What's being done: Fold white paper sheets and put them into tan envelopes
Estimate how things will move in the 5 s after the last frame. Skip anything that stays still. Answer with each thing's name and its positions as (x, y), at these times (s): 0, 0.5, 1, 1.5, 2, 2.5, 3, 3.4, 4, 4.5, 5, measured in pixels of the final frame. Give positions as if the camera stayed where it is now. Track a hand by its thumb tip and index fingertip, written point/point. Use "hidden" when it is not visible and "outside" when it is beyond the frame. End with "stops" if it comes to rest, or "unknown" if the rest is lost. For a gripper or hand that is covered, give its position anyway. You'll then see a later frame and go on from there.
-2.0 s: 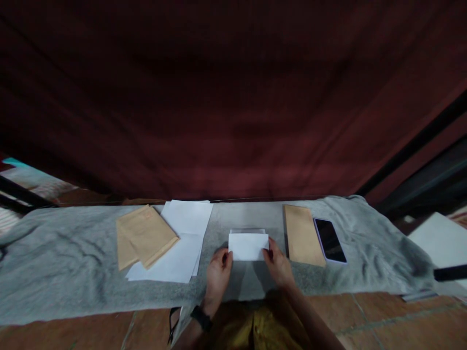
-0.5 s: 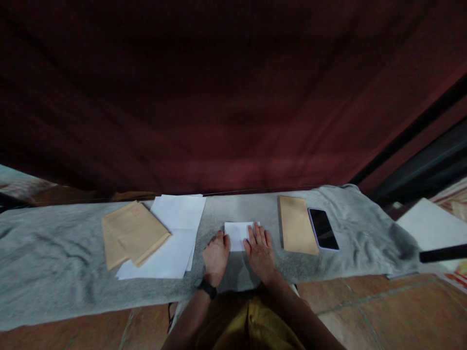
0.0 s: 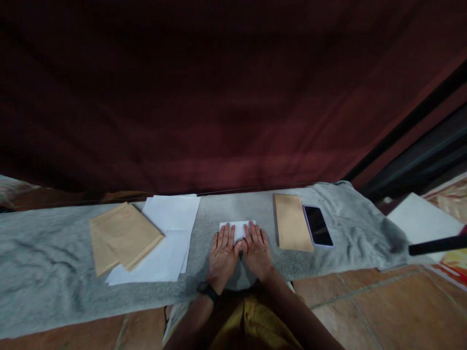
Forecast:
folded white paper sheet: (238, 235) (238, 236) (238, 235) (237, 235) (237, 234) (238, 246) (233, 239) stops
left hand: (237, 244)/(234, 228) (240, 243)/(232, 228) (236, 242)/(229, 227) (242, 251)/(244, 235) (224, 256)/(239, 246) (223, 241)/(228, 241) (217, 244)/(213, 234) (215, 242)/(218, 229) (229, 247)/(230, 231) (226, 240)/(222, 225) (229, 238)/(223, 224)
right hand: (246, 242)/(245, 227) (251, 243)/(252, 228) (252, 254)/(254, 237) (251, 253)/(254, 237) (252, 250)/(253, 235) (255, 246)/(253, 246) (250, 235)/(249, 240) (251, 241)/(250, 234) (241, 243)/(241, 229) (243, 240)/(241, 228) (247, 256)/(244, 241)

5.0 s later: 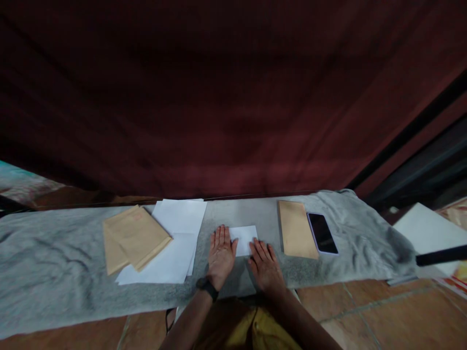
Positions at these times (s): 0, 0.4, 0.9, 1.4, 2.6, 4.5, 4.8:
folded white paper sheet: (240, 241) (239, 241) (240, 240) (240, 240) (241, 240) (241, 250) (245, 250)
left hand: (235, 242)/(229, 228) (249, 243)/(246, 230) (236, 243)/(232, 229) (241, 245)/(233, 229) (234, 242)/(233, 229) (224, 241)/(225, 234) (234, 247)/(237, 237)
right hand: (252, 261)/(250, 246) (252, 261)/(250, 245) (248, 245)/(247, 233) (256, 241)/(256, 227) (255, 260)/(257, 242) (262, 255)/(262, 243) (263, 257)/(260, 246)

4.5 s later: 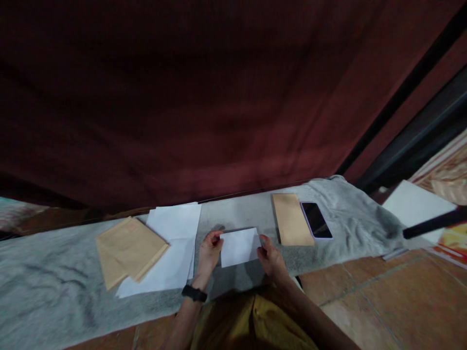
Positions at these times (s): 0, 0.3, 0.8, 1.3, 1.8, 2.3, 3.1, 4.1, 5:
left hand: (222, 240)/(222, 234) (232, 246)/(234, 235) (245, 255)/(242, 239) (245, 256)/(243, 239) (245, 257)/(239, 239) (246, 252)/(242, 235) (235, 254)/(234, 236) (240, 253)/(235, 236) (239, 254)/(234, 237)
right hand: (260, 249)/(259, 237) (261, 251)/(258, 241) (258, 246)/(256, 237) (249, 251)/(248, 235) (254, 251)/(256, 233) (255, 251)/(256, 233) (241, 251)/(238, 236) (253, 249)/(254, 231) (247, 259)/(243, 242)

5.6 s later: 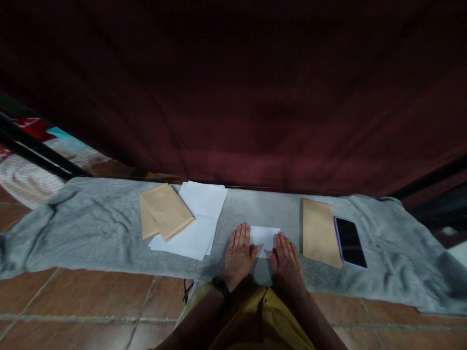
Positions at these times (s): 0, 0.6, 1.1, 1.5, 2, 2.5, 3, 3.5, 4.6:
left hand: (256, 246)/(249, 227) (267, 255)/(263, 235) (252, 250)/(251, 231) (251, 250)/(251, 231) (251, 250)/(250, 231) (251, 249)/(245, 231) (252, 248)/(249, 230) (263, 247)/(257, 230) (250, 246)/(250, 227)
right hand: (272, 255)/(276, 237) (275, 255)/(275, 238) (272, 254)/(277, 236) (263, 249)/(266, 232) (261, 247)/(264, 232) (271, 249)/(277, 232) (272, 249)/(279, 233) (273, 250)/(279, 233) (259, 247)/(261, 231)

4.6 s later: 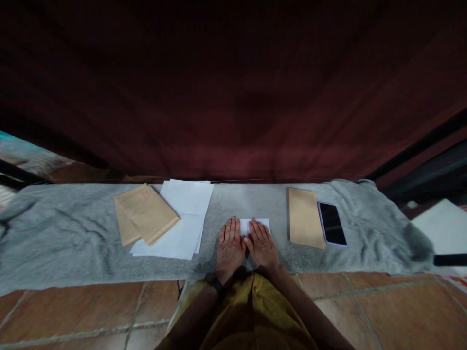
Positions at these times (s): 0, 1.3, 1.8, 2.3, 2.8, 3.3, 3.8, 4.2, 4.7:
left hand: (240, 240)/(238, 222) (241, 239)/(241, 223) (240, 238)/(236, 221) (236, 238)/(232, 222) (255, 243)/(255, 227) (250, 240)/(247, 223) (241, 237)/(237, 222) stops
right hand: (248, 240)/(249, 224) (250, 242)/(248, 226) (257, 239)/(261, 222) (258, 239)/(265, 223) (261, 240)/(265, 224) (259, 239)/(265, 224) (259, 239)/(265, 222) (259, 238)/(265, 222) (247, 242)/(246, 228)

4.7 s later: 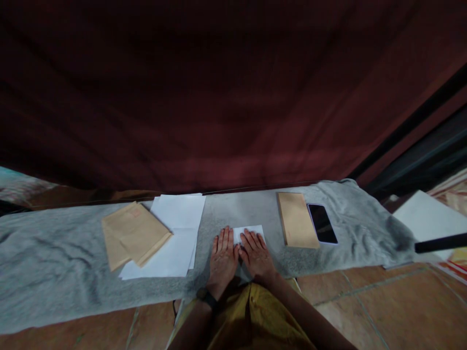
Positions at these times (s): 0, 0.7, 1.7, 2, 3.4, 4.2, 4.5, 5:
left hand: (234, 247)/(232, 231) (230, 239)/(232, 227) (222, 234)/(228, 241) (229, 242)/(226, 242) (229, 251)/(225, 234) (228, 257)/(229, 238) (176, 252)/(179, 238) (151, 252)/(155, 253)
right hand: (242, 251)/(240, 237) (258, 249)/(257, 234) (264, 234)/(260, 232) (257, 228)/(252, 222) (251, 247)/(253, 230) (236, 248)/(233, 234) stops

